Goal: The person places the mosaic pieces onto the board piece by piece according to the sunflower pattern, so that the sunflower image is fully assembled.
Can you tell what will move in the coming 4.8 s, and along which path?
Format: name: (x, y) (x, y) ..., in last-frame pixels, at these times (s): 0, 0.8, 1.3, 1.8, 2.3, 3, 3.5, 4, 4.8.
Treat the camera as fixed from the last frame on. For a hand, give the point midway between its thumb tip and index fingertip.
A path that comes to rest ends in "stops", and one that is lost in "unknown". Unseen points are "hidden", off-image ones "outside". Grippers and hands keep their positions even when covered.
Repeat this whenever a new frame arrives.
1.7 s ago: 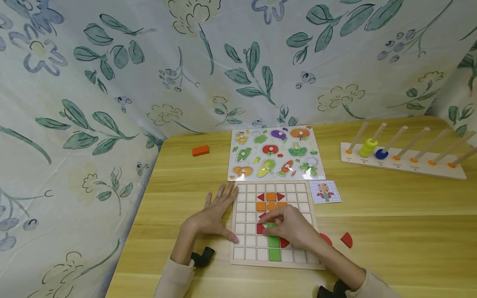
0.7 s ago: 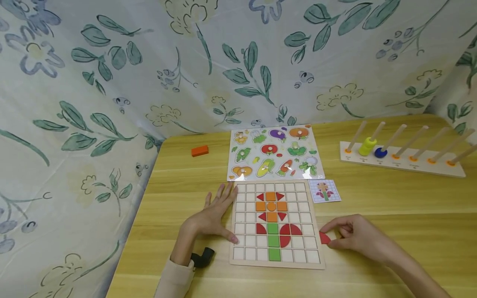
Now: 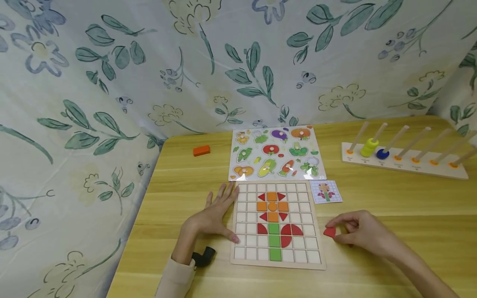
red quarter-circle mosaic piece: (329, 232) (330, 230) (325, 224) (288, 225) (255, 229) stops
right hand: (334, 236) (336, 232) (329, 225) (293, 226) (257, 232) (255, 231) (256, 231) (283, 222) (350, 242)

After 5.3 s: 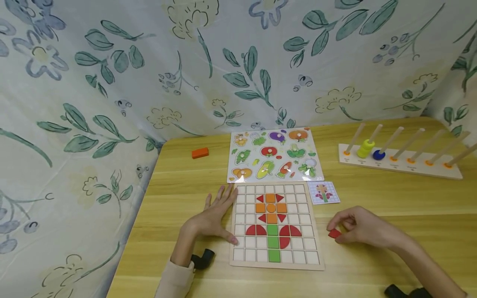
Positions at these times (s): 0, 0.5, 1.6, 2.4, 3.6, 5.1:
red quarter-circle mosaic piece: (335, 234) (335, 233) (330, 232) (328, 234) (261, 242) (262, 242)
right hand: (336, 237) (345, 236) (339, 235) (335, 238) (267, 245) (273, 241)

